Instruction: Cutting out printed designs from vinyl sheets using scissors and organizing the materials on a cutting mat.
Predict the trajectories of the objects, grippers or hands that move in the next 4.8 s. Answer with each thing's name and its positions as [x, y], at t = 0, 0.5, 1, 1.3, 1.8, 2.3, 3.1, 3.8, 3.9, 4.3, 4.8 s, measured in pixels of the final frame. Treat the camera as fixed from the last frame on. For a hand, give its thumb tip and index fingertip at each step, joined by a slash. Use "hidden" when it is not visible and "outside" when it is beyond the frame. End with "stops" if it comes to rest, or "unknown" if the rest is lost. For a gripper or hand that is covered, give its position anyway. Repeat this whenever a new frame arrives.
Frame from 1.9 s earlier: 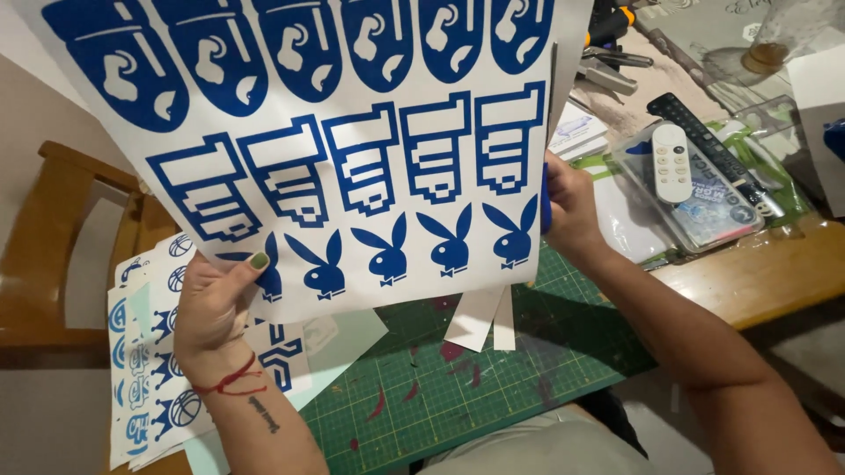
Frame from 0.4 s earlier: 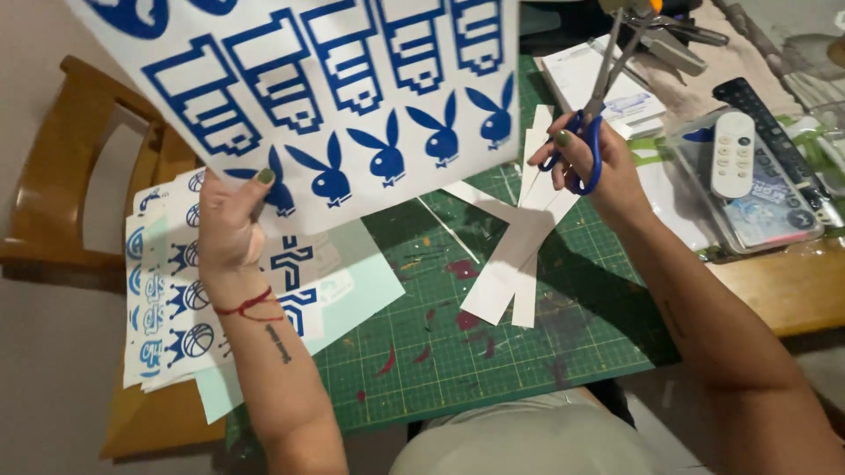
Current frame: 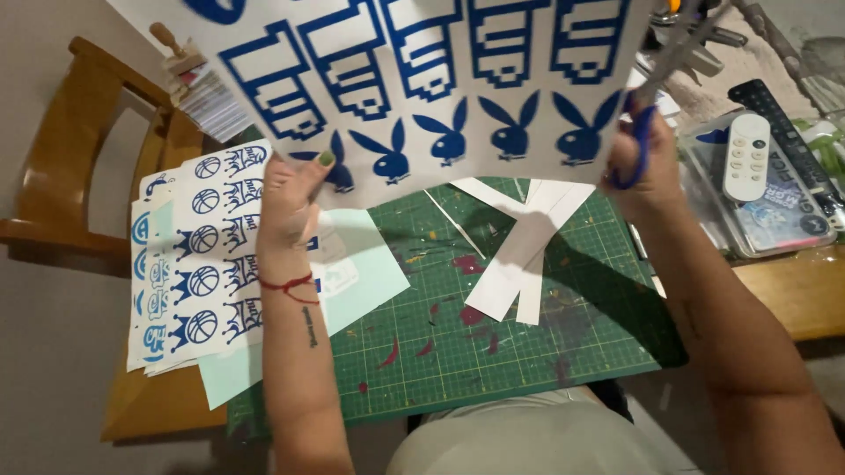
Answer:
white vinyl sheet with blue bunny and 1UP designs: [422, 66] [456, 86] [457, 218] [463, 186] [229, 64] [271, 71] [295, 68] [330, 67] [330, 66] [349, 72] [368, 87]
blue-handled scissors: [650, 99] [674, 100] [627, 136] [660, 94] [541, 198] [519, 188] [532, 177] [549, 168] [548, 165] [556, 168] [544, 176]
left hand: [331, 152]/[319, 113] [338, 170]/[351, 146] [329, 211]/[355, 203] [344, 199]/[363, 194] [191, 148]/[169, 119] [216, 149]/[189, 111] [233, 151]/[206, 107] [263, 155]/[241, 117] [263, 155]/[243, 117] [281, 158]/[269, 124] [289, 158]/[283, 126]
right hand: [585, 126]/[593, 101] [620, 138]/[619, 102] [619, 183]/[583, 162] [626, 143]/[616, 131] [518, 219]/[512, 207] [502, 228]/[506, 211] [509, 218]/[513, 203] [517, 207]/[525, 198] [520, 200]/[526, 195] [520, 205]/[528, 199] [529, 222]/[525, 208]

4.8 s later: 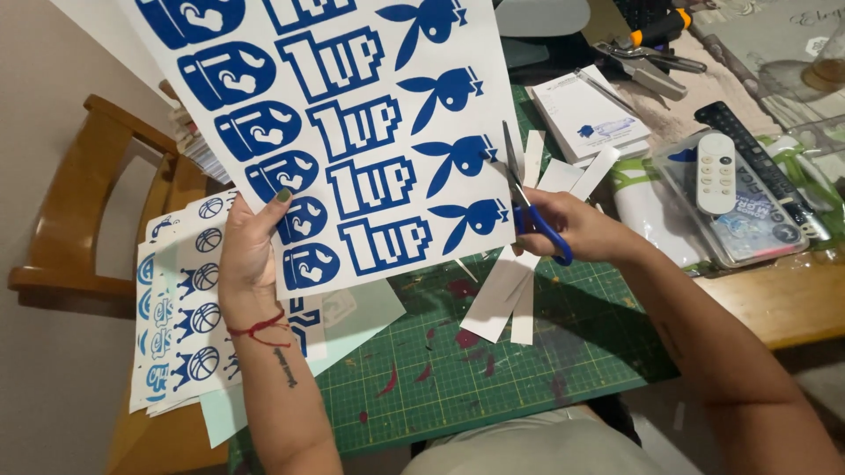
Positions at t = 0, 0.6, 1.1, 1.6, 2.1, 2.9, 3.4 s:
white vinyl sheet with blue bunny and 1UP designs: [357, 125] [337, 141] [335, 147] [365, 156] [396, 166] [413, 180] [422, 195]
blue-handled scissors: [522, 198] [519, 190] [512, 190] [522, 181] [539, 153] [556, 159] [568, 150]
left hand: [285, 193]/[280, 164] [290, 224]/[278, 195] [292, 226]/[279, 197] [307, 232]/[300, 204] [327, 235]/[323, 206] [340, 242]/[340, 213] [342, 248]/[350, 220]
right hand: [511, 241]/[507, 228] [497, 230]/[490, 207] [491, 225]/[496, 220] [498, 212]/[494, 203] [509, 206]/[505, 190] [519, 190]/[516, 180] [528, 180]/[526, 171]

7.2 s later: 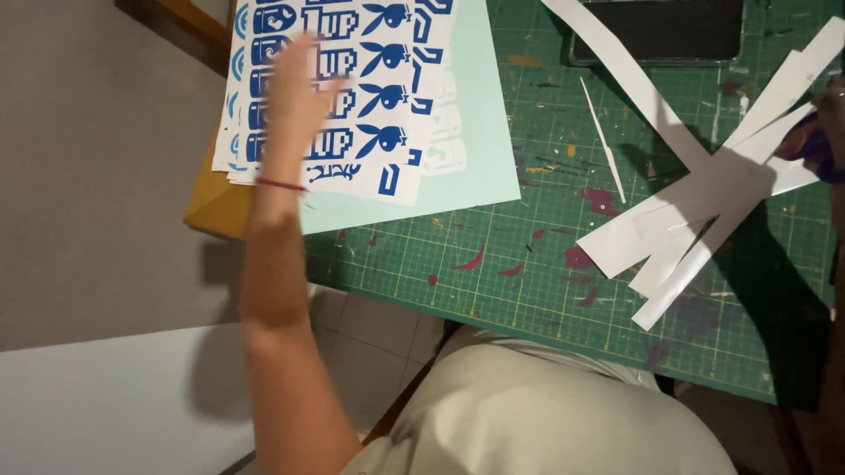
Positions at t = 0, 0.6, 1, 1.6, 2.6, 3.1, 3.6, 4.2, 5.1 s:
blue-handled scissors: [821, 129] outside outside [806, 112] outside outside outside [741, 160] [748, 150]
mint green vinyl sheet with white designs: [449, 125] [449, 125] [435, 95] [433, 44] [740, 95] outside outside outside outside
left hand: [344, 78]/[323, 35] [409, 98]/[397, 60] [498, 168]/[486, 109] [445, 16]/outside [506, 65]/[478, 29] [413, 93]/[449, 56] outside outside outside
right hand: [814, 127]/[820, 111] [804, 106]/[808, 100] [795, 106]/[791, 114] [767, 130]/[746, 128] outside outside outside [718, 213]/[703, 185] [713, 200]/[700, 164]

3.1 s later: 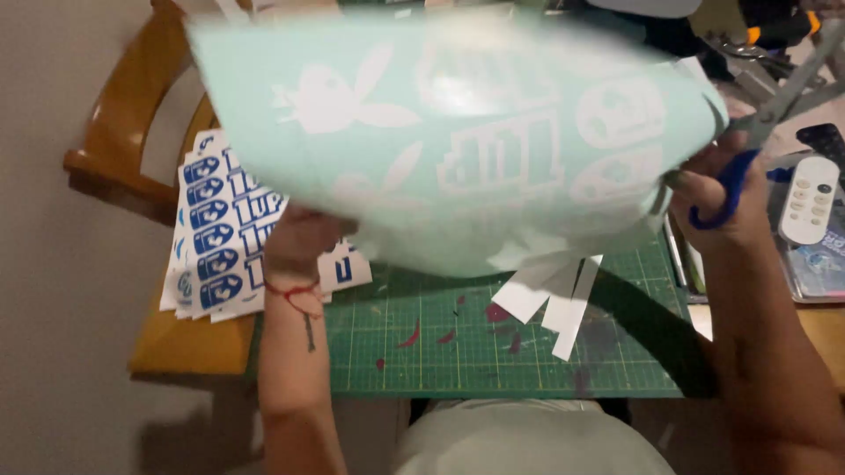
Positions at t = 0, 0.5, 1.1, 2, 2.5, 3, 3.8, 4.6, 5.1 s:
blue-handled scissors: [750, 148] [698, 128] [567, 212] [565, 205] [570, 202] [574, 194] [587, 189] [590, 193] [605, 180]
mint green vinyl sheet with white designs: [469, 139] [461, 114] [335, 69] [355, 78] [358, 79] [356, 70] [394, 81] [418, 96] [439, 96]
left hand: [322, 213]/[341, 184] [312, 116]/[324, 120] [194, 104]/[169, 97] [205, 100]/[158, 76] [208, 98]/[160, 75] [203, 102]/[178, 104] [261, 98]/[222, 59] [302, 93]/[279, 66] [321, 97]/[299, 79]
right hand: [674, 177]/[687, 114] [641, 167]/[649, 131] [564, 251]/[556, 234] [555, 243]/[545, 221] [553, 241]/[558, 226] [556, 237]/[566, 228] [560, 226]/[583, 224] [563, 228]/[566, 211] [565, 215]/[573, 202]

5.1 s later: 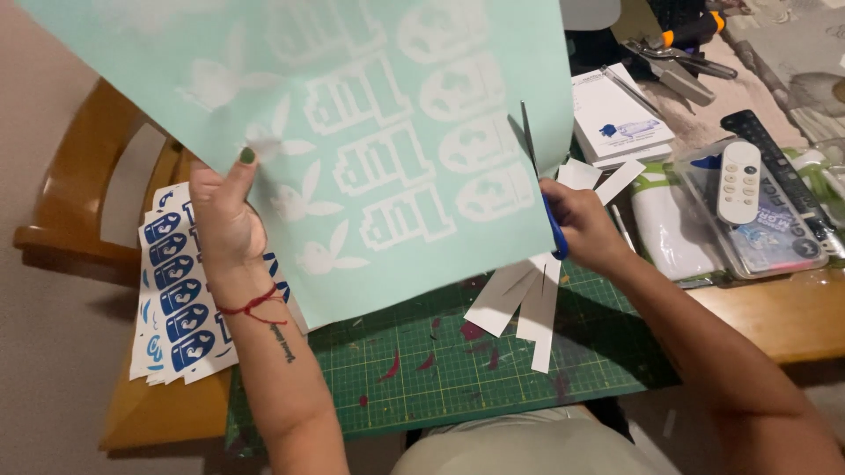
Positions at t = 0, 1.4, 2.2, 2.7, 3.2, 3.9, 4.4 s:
blue-handled scissors: [541, 187] [579, 162] [590, 130] [596, 142] [601, 148] [550, 202] [514, 217]
mint green vinyl sheet with white designs: [363, 132] [409, 139] [422, 171] [432, 196] [425, 225] [314, 179] [278, 200]
left hand: [255, 145]/[231, 131] [307, 161]/[289, 126] [321, 194]/[313, 162] [323, 210]/[319, 179] [317, 227]/[316, 199] [207, 179]/[216, 156] [178, 129]/[191, 132]
right hand: [510, 225]/[517, 211] [534, 190]/[540, 176] [542, 187]/[550, 173] [548, 186]/[554, 171] [553, 177]/[559, 164] [530, 215]/[527, 205] [513, 252]/[505, 236]

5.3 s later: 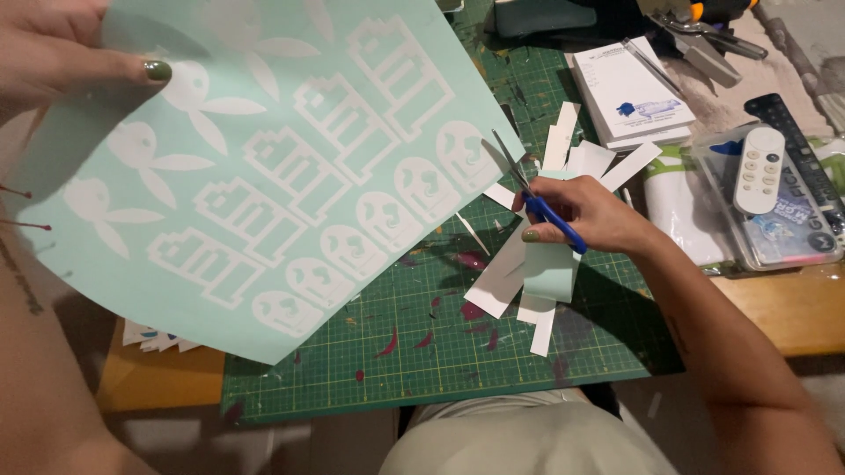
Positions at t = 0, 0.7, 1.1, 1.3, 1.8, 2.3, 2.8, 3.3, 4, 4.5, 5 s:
blue-handled scissors: [531, 195] [533, 194] [541, 188] [540, 188] [538, 192] [546, 181] [553, 176] [558, 170] [566, 166] [568, 166] [575, 162]
mint green vinyl sheet with white designs: [271, 165] [297, 170] [306, 173] [319, 184] [328, 189] [345, 188] [374, 201] [399, 221] [409, 240] [415, 255] [422, 264]
left hand: [165, 71]/[182, 69] [184, 90]/[208, 93] [208, 86]/[235, 88] [232, 105]/[248, 105] [241, 110]/[266, 113] [261, 112]/[277, 105] [294, 121]/[297, 130] [333, 135]/[349, 145] [354, 149]/[380, 148] [378, 164]/[395, 169] [396, 181]/[403, 188]
right hand: [526, 235]/[519, 218] [525, 238]/[521, 218] [529, 229]/[533, 213] [526, 233]/[542, 220] [529, 235]/[521, 213] [535, 221]/[528, 199] [540, 215]/[531, 184] [538, 215]/[529, 186] [530, 204]/[545, 188] [532, 208]/[548, 191] [534, 200]/[546, 184]

